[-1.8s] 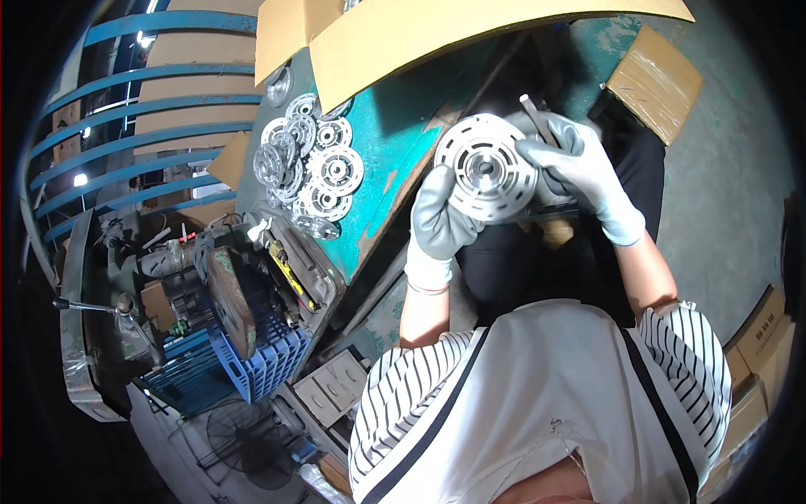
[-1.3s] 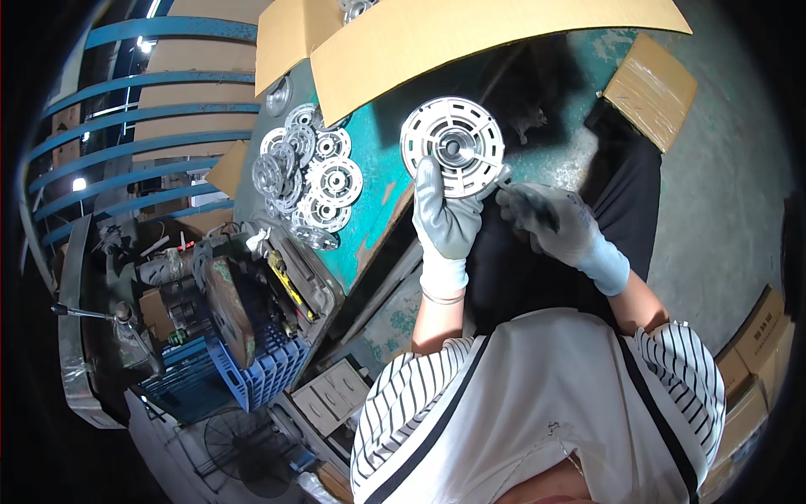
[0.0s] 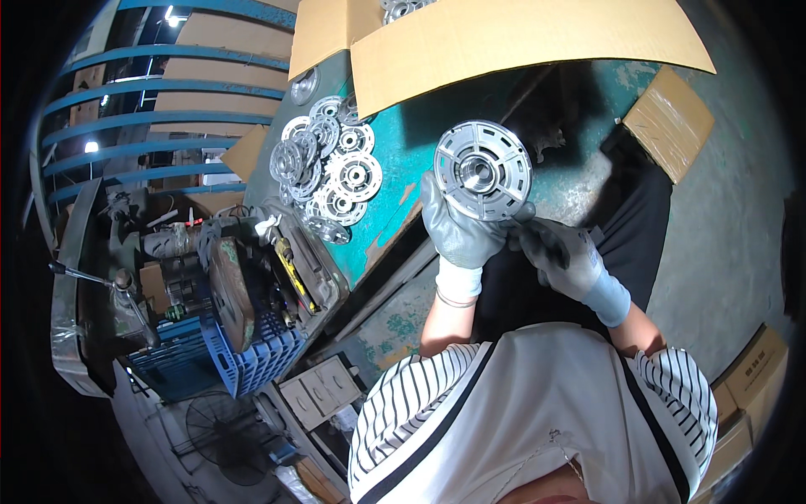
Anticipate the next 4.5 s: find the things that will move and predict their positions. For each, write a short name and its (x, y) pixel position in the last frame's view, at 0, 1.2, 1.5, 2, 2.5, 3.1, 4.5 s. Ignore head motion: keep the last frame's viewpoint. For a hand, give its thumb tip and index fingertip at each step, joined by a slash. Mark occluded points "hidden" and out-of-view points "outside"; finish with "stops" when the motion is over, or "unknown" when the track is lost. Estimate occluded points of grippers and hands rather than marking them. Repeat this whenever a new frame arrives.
slotted round metal disc: (481, 171) (360, 141) stops
slotted round metal disc: hidden outside outside outside (509, 185) (499, 184) (469, 179)
thin metal deburring tool: (535, 236) outside outside (569, 66) (574, 153) (599, 167) (546, 196)
left hand: (422, 177)/(468, 147) (395, 149)/(375, 124) (458, 181)/(443, 146) (501, 194)/(484, 150) (505, 198)/(513, 176) (428, 190)/(491, 161) (423, 221)/(452, 174)
right hand: (527, 244)/(522, 235) outside outside outside (552, 164)/(544, 144) (613, 165)/(583, 151) (550, 202)/(530, 203)

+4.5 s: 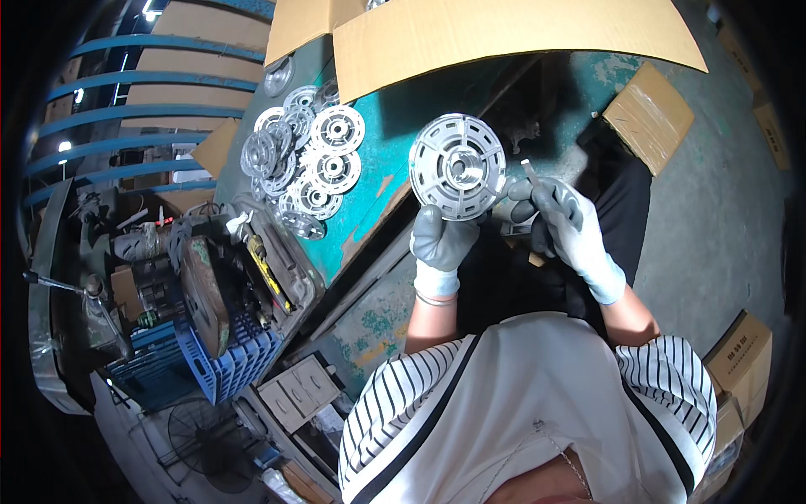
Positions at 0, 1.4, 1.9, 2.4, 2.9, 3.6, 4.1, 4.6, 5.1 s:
slotted round metal disc: (457, 166) (449, 179) (451, 168) (457, 167) (455, 165) (429, 163) (438, 166) (451, 170) (457, 173)
thin metal deburring tool: (538, 184) (514, 232) (501, 229) (494, 222) (498, 221) (517, 203) (513, 201) (506, 217) (500, 221)
left hand: (410, 210)/(439, 162) (375, 192)/(436, 145) (412, 177)/(442, 146) (424, 178)/(450, 148) (417, 178)/(451, 146) (455, 192)/(402, 158) (386, 190)/(414, 141) (404, 172)/(449, 140) (476, 175)/(459, 156)
right hand: (543, 190)/(521, 191) (510, 235)/(493, 236) (502, 232)/(489, 229) (497, 236)/(488, 224) (503, 242)/(492, 220) (517, 220)/(504, 206) (513, 208)/(498, 203) (507, 224)/(496, 214) (505, 229)/(493, 215)

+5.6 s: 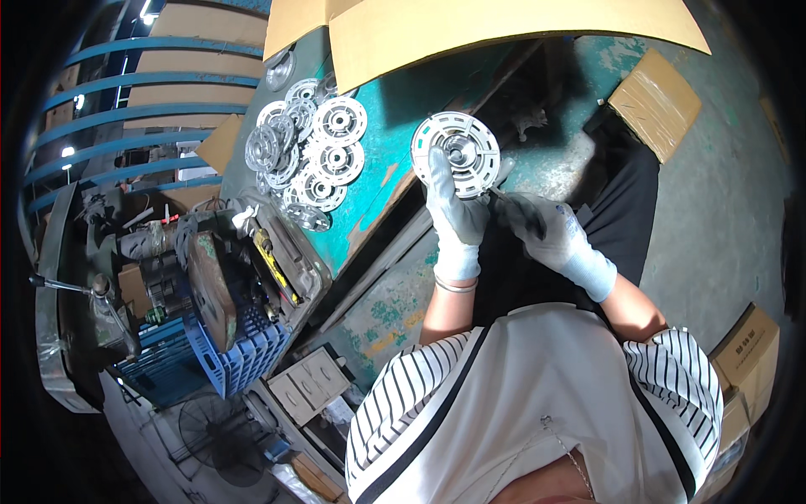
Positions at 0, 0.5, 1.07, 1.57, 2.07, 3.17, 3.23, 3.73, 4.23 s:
slotted round metal disc: (456, 155) (417, 148) (312, 121) stops
slotted round metal disc: hidden hidden hidden hidden outside (419, 179) (423, 179) (424, 170) (422, 163)
thin metal deburring tool: (510, 203) (529, 191) (502, 201) hidden hidden (503, 199) (508, 200) hidden hidden
left hand: (433, 160)/(452, 139) (420, 162)/(393, 140) (311, 88)/(259, 73) outside (533, 95)/(547, 65) (355, 210)/(404, 160) (358, 210)/(408, 160) (361, 201)/(418, 147) (356, 197)/(411, 140)
right hand: (516, 217)/(504, 203) (525, 201)/(514, 194) (500, 216)/(488, 203) (258, 337)/(233, 317) (145, 304)/(134, 272) (506, 210)/(493, 215) (509, 212)/(499, 213) unknown

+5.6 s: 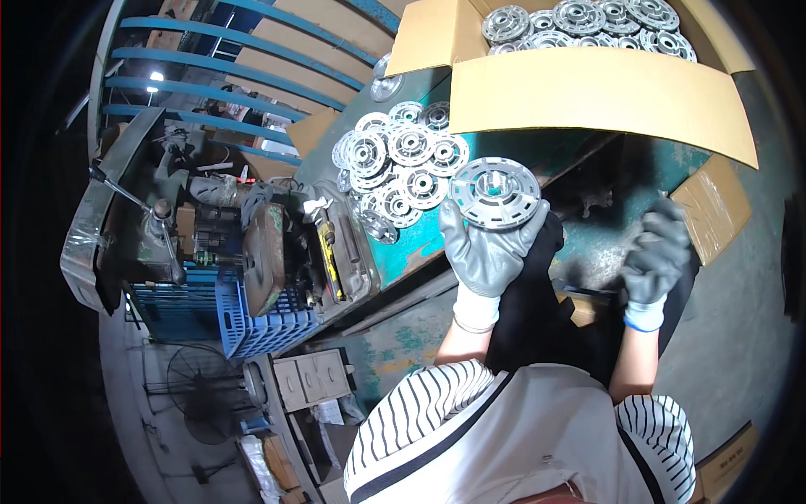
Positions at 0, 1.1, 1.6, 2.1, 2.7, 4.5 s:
slotted round metal disc: (495, 193) (491, 203) (494, 205) (500, 203) (503, 202) (512, 215)
thin metal deburring tool: (669, 209) (519, 262) (526, 265) (549, 249) (540, 275) (539, 271)
left hand: (443, 202)/(482, 168) (467, 225)/(475, 185) (468, 224)/(479, 184) (500, 241)/(491, 192) (482, 207)/(497, 184) (506, 222)/(521, 205)
right hand: (642, 226)/(649, 211) (517, 289)/(516, 258) (523, 283)/(528, 260) (555, 261)/(539, 254) (533, 276)/(528, 275) (535, 282)/(536, 268)

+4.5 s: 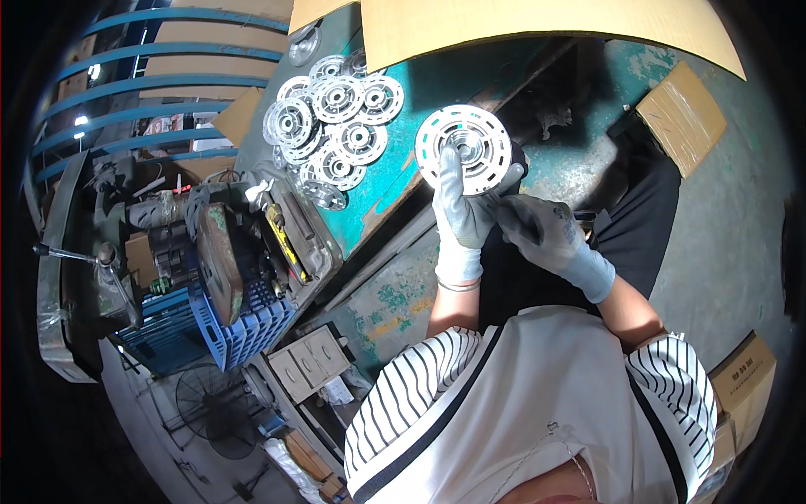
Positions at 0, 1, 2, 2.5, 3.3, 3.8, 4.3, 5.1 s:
slotted round metal disc: (463, 150) (458, 148) (472, 148) (457, 148) (467, 145) (464, 145) (464, 132) hidden
thin metal deburring tool: (509, 208) (546, 172) (545, 176) (521, 193) (518, 197) (521, 198) (545, 176) (561, 209)
left hand: (458, 160)/(472, 137) (461, 172)/(449, 153) (457, 192)/(459, 139) (443, 148)/(455, 127) (462, 147)/(470, 127) (457, 153)/(470, 134) (481, 140)/(464, 101) (305, 84)/(255, 77)
right hand: (506, 221)/(504, 205) (538, 188)/(529, 177) (534, 159)/(518, 167) (517, 198)/(507, 194) (515, 208)/(513, 200) (516, 212)/(513, 193) (542, 193)/(532, 171) (571, 176)/(562, 165)

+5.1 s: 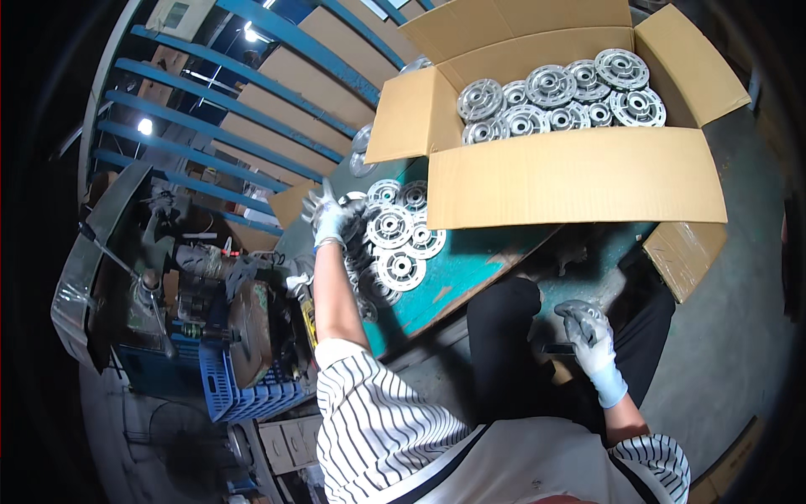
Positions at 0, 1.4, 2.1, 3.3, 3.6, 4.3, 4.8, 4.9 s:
slotted round metal disc: hidden (478, 269) (503, 305) (495, 301) (494, 300) (497, 306) stops
thin metal deburring tool: (559, 349) hidden (558, 342) (545, 349) (541, 352) (526, 346) stops
left hand: (366, 202)/(324, 179) (420, 271)/(470, 240) (446, 306)/(494, 281) (471, 314)/(484, 284) (438, 306)/(491, 276) (491, 308)/(504, 290) stops
right hand: (571, 322)/(566, 313) (560, 329)/(553, 313) (557, 343)/(540, 343) (540, 351)/(529, 344) (539, 354)/(527, 346) (519, 357)/(520, 347) stops

